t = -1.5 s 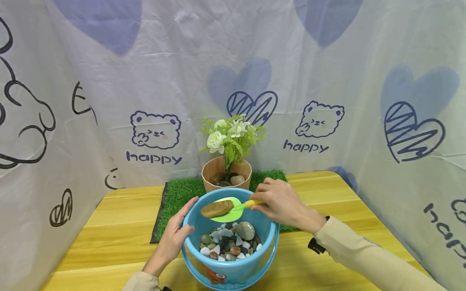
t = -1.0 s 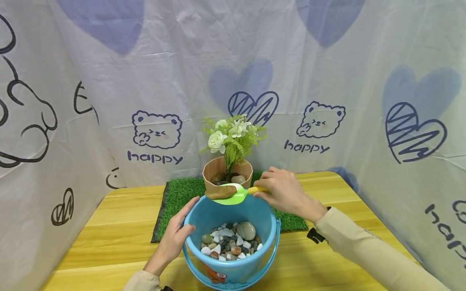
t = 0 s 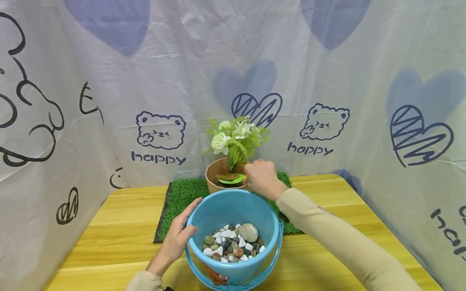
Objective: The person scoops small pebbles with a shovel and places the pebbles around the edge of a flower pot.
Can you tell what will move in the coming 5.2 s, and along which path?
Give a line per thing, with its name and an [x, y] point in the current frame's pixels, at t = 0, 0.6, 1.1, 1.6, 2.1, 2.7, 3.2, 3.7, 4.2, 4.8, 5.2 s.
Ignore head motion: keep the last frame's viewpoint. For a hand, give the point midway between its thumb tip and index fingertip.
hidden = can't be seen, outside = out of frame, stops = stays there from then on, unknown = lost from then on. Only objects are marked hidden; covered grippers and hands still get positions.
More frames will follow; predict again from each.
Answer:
green toy shovel with yellow handle: [240, 178] [235, 178] [241, 178] [241, 181] [241, 187] [240, 192] [238, 203] [239, 209] [238, 224] [238, 231] [237, 227]
small round olive pebble: [210, 240] [210, 240] [210, 240] [210, 240] [210, 240] [210, 240] [210, 240] [210, 240] [210, 240] [210, 240] [213, 231]
right hand: [246, 179] [242, 180] [248, 180] [251, 186] [252, 192] [251, 195] [251, 203] [250, 206] [250, 216] [249, 222] [246, 221]

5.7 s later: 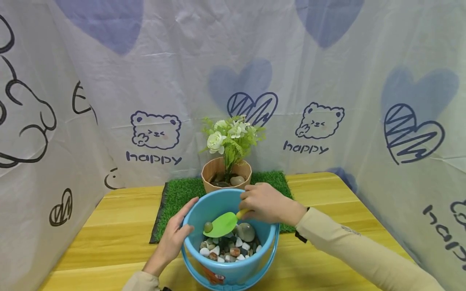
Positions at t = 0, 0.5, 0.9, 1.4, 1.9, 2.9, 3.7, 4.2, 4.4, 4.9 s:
green toy shovel with yellow handle: [233, 219] [231, 220] [231, 218] [235, 212] [243, 201] [247, 179] [247, 175] [248, 176] [247, 178] [243, 187]
small round olive pebble: [208, 227] [202, 229] [199, 225] [203, 216] [222, 201] [234, 176] [243, 171] hidden hidden hidden
right hand: [241, 214] [239, 212] [238, 210] [244, 207] [252, 198] [254, 180] [255, 181] [254, 180] [254, 182] [253, 189]

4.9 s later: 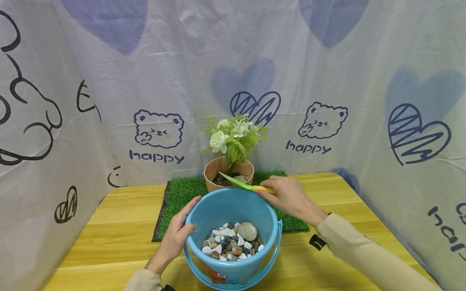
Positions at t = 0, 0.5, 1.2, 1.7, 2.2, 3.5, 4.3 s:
green toy shovel with yellow handle: [245, 186] [247, 191] [248, 213] [250, 228] [249, 237] [245, 219] [244, 205]
large oval beige stone: [248, 231] [248, 231] [248, 231] [248, 231] [247, 229] [235, 215] [225, 203]
right hand: [255, 189] [256, 194] [258, 214] [258, 223] [255, 225] [257, 217] [252, 201]

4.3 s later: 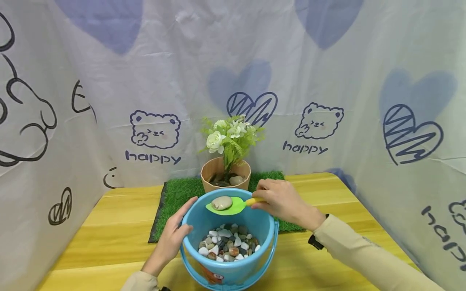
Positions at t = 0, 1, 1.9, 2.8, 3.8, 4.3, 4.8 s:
green toy shovel with yellow handle: [240, 205] [239, 205] [239, 188] [241, 181] [243, 183] [243, 194] [243, 206]
large oval beige stone: [222, 203] [220, 203] [221, 184] hidden hidden hidden hidden
right hand: [249, 201] [249, 202] [250, 188] [250, 183] [253, 186] [254, 194] [254, 206]

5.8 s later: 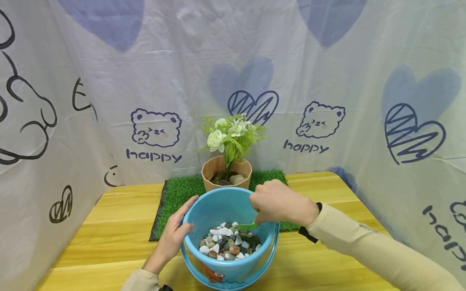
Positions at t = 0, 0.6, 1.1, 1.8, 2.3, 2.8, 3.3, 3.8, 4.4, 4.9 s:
green toy shovel with yellow handle: [250, 227] [249, 230] [246, 224] [240, 227] [239, 222] [244, 222] [249, 229] [251, 228] [249, 223] [246, 220]
right hand: [258, 214] [249, 218] [252, 216] [249, 220] [249, 218] [254, 213] [255, 215] [251, 215] [253, 212] [256, 214]

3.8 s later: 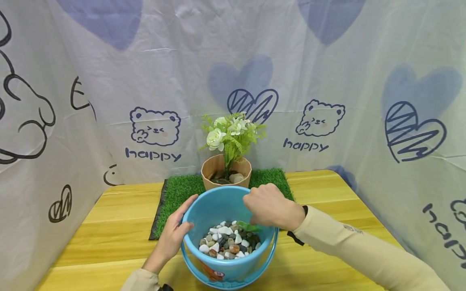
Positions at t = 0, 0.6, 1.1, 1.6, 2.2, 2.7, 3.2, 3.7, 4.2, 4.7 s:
green toy shovel with yellow handle: [250, 227] [248, 222] [246, 219] [245, 215] [244, 210] [240, 206] [244, 204] [245, 184] [245, 181] [243, 190]
small flat gray pebble: hidden [241, 219] [236, 215] [230, 214] [222, 209] [214, 205] [218, 198] [222, 176] hidden hidden
right hand: [251, 214] [253, 211] [256, 213] [255, 212] [253, 208] [250, 204] [253, 203] [254, 186] [254, 185] [253, 192]

